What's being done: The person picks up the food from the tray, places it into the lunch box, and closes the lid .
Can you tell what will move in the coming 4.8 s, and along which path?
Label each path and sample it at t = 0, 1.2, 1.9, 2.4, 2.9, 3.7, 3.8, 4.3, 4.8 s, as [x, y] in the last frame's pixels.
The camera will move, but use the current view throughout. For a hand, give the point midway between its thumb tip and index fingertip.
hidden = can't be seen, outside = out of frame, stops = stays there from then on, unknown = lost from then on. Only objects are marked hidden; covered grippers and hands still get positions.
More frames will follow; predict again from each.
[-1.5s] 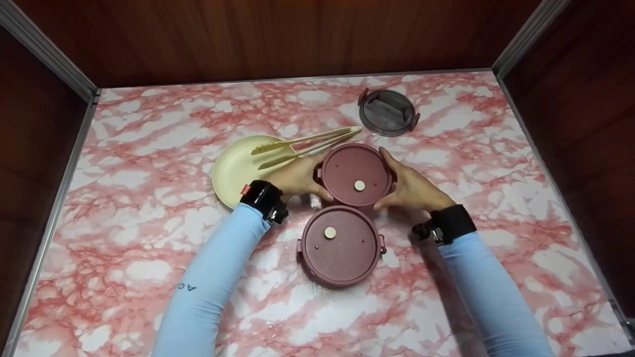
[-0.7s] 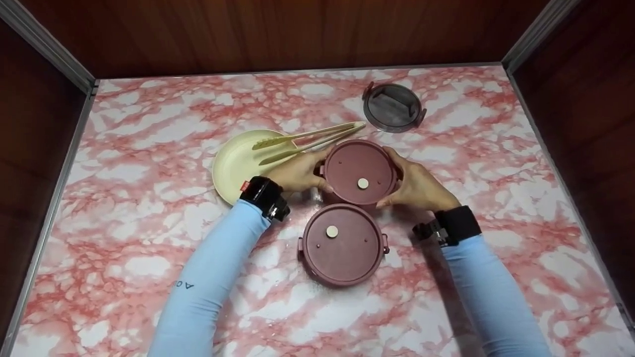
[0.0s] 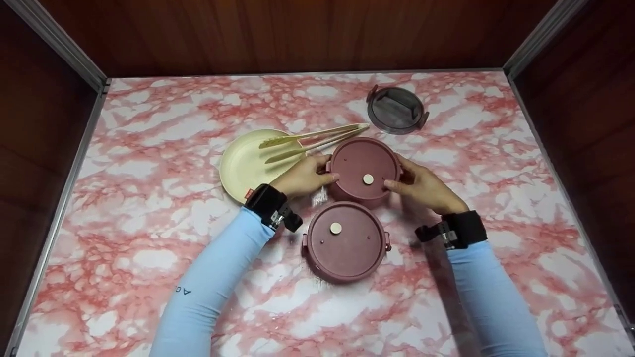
maroon lunch box tier with cream knob: [345, 242] [345, 241] [368, 215] [383, 137] [372, 143] [371, 150] [370, 150] [362, 156] [359, 158]
maroon lunch box base tier: [363, 172] [375, 175] [375, 175] [375, 175] [375, 175] [375, 175] [375, 175] [369, 188] [359, 195]
left hand: [346, 164] [319, 229] [334, 199] [352, 127] [346, 129] [345, 135] [345, 135] [334, 142] [322, 158]
right hand: [390, 164] [386, 233] [416, 211] [436, 131] [418, 133] [417, 140] [417, 139] [406, 152] [396, 161]

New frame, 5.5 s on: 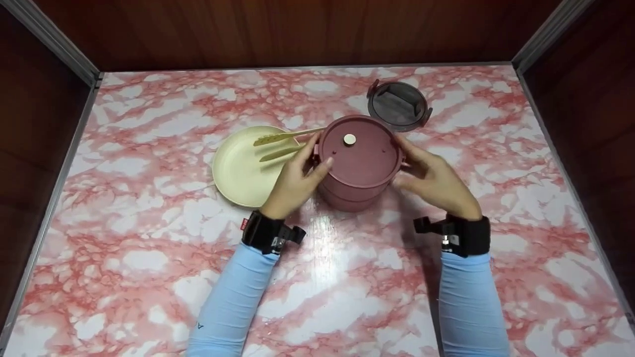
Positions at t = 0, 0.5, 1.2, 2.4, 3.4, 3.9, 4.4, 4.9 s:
smoky transparent lid with handle: [399, 105] [399, 105] [399, 105] [394, 103] [393, 108] [395, 113] [399, 119] [403, 120]
left hand: [327, 141] [331, 150] [342, 140] [337, 156] [335, 157] [335, 156] [330, 158] [325, 143]
right hand: [400, 151] [393, 152] [391, 147] [412, 91] [412, 95] [418, 101] [417, 109] [412, 120]

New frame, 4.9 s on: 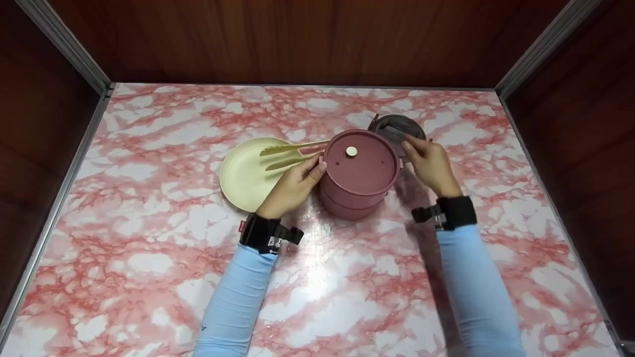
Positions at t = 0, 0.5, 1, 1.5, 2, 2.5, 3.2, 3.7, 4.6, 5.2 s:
left hand: [330, 153] [327, 155] [328, 156] [325, 159] [320, 161] [314, 166] [312, 171] [317, 171] [330, 154] [331, 157]
right hand: [408, 136] [400, 158] [400, 157] [397, 166] [400, 167] [404, 170] [396, 178] [393, 181] [397, 164] [396, 166]

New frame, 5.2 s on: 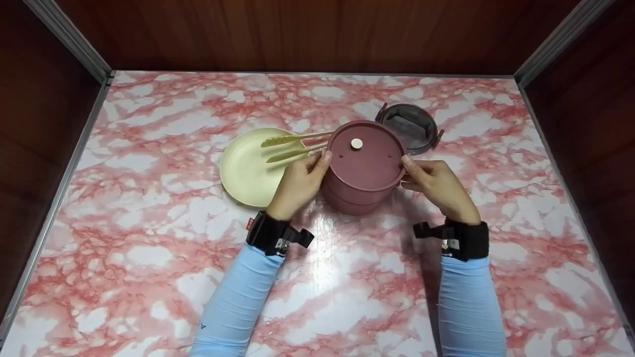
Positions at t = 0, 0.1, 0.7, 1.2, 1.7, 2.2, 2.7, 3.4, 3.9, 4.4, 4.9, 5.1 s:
smoky transparent lid with handle: [409, 127] [409, 127] [409, 127] [409, 127] [409, 127] [405, 125] [405, 125] [421, 91] [373, 140] [365, 152] stops
left hand: [335, 149] [335, 150] [337, 154] [337, 152] [341, 151] [351, 165] stops
right hand: [403, 160] [403, 159] [401, 158] [403, 158] [406, 156] [422, 112] [414, 118] [432, 69] [382, 117] [372, 132] stops

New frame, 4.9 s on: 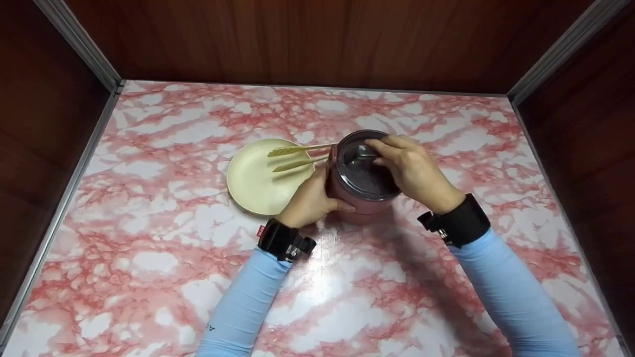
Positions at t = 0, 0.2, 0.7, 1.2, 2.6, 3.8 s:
left hand: [354, 177] [354, 177] [355, 176] [337, 151] [332, 161] [341, 157]
right hand: [375, 147] [374, 147] [375, 147] [413, 153] [419, 162] [415, 162]

